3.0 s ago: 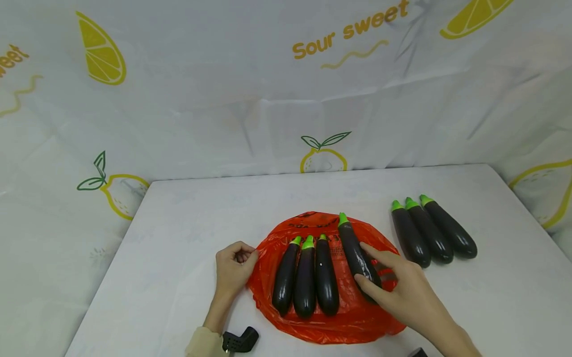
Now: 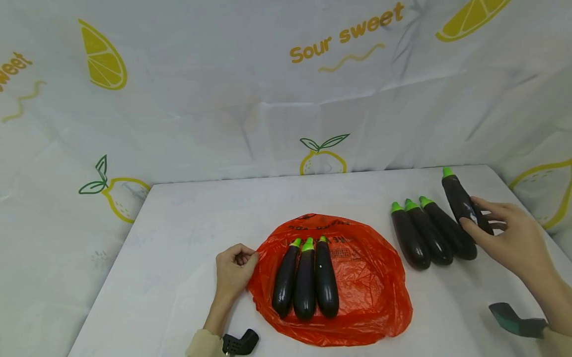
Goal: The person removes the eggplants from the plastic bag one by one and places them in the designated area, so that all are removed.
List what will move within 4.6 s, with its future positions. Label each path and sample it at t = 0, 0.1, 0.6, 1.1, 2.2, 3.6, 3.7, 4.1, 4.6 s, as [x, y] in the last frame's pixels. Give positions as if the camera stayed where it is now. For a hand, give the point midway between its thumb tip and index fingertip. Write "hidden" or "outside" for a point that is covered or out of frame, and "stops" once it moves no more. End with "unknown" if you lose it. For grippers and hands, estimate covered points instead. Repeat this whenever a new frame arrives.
dark purple eggplant: [464, 205] [468, 205] [468, 207] [462, 214] [461, 219] stops
right hand: [477, 211] [480, 211] [485, 213] [479, 220] [479, 224] [425, 228] [419, 230] [400, 237] [376, 245]

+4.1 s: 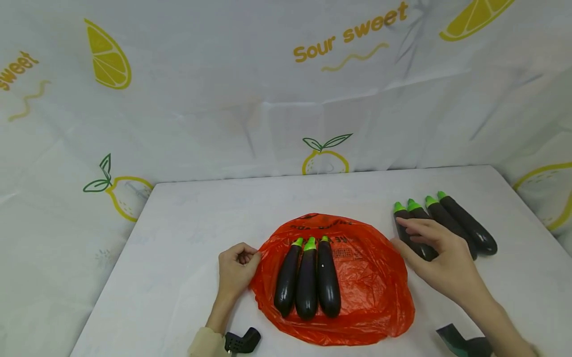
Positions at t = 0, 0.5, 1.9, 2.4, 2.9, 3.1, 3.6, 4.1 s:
dark purple eggplant: [328, 278] [328, 278] [328, 278] [327, 277] [328, 277] [329, 277] [331, 275] [339, 272]
right hand: [403, 237] [378, 244] [332, 274] [329, 274] [327, 274] [328, 273] [333, 273] [340, 272]

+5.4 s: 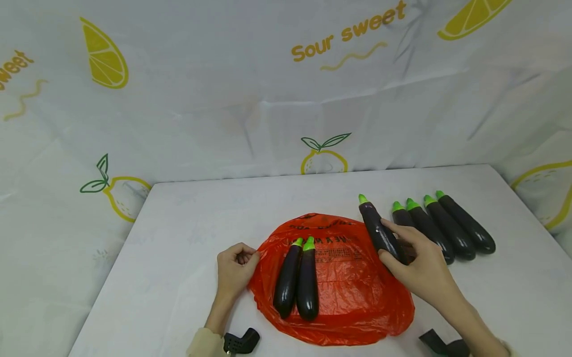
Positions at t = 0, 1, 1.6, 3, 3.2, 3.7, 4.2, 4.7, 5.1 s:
dark purple eggplant: [379, 233] [442, 206] [468, 201] [483, 215] [482, 216] [481, 218] [483, 220] stops
right hand: [389, 239] [455, 212] [478, 204] [503, 215] [503, 217] [501, 218] [501, 217] [490, 210] [468, 208]

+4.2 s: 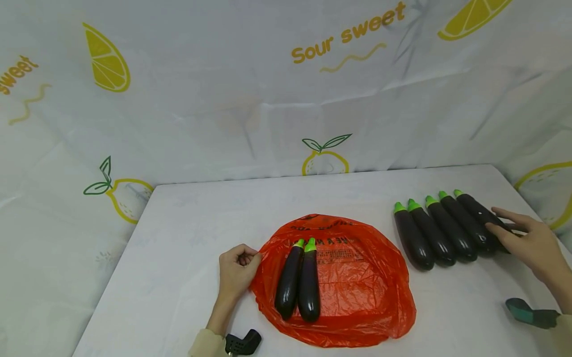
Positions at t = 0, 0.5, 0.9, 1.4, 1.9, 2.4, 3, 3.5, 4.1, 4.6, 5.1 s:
right hand: [504, 218] [492, 211] [470, 208] [437, 220] [408, 229] [380, 239] [343, 257] [321, 273] [306, 283] [307, 284] [312, 282]

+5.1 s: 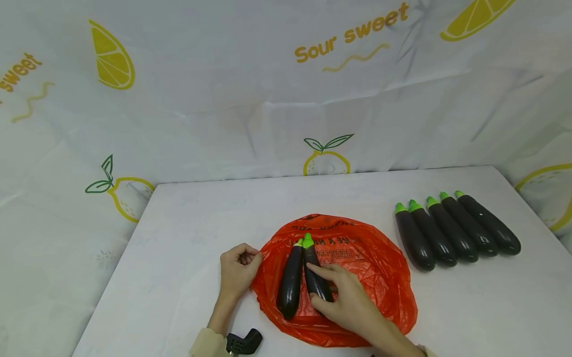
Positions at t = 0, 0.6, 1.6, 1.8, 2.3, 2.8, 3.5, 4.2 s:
dark purple eggplant: [316, 275] [315, 275] [321, 272] [325, 270] [335, 266] [351, 263] [389, 274] [432, 290]
right hand: [313, 282] [314, 282] [324, 280] [327, 279] [340, 276] [356, 274] [398, 287] [443, 304]

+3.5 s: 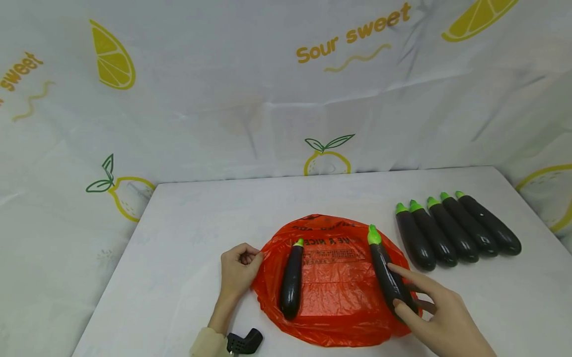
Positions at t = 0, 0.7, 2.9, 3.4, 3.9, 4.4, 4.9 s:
dark purple eggplant: [390, 274] [432, 290] hidden [466, 314] [468, 312] [473, 311] [473, 311]
right hand: [398, 287] [443, 304] unknown

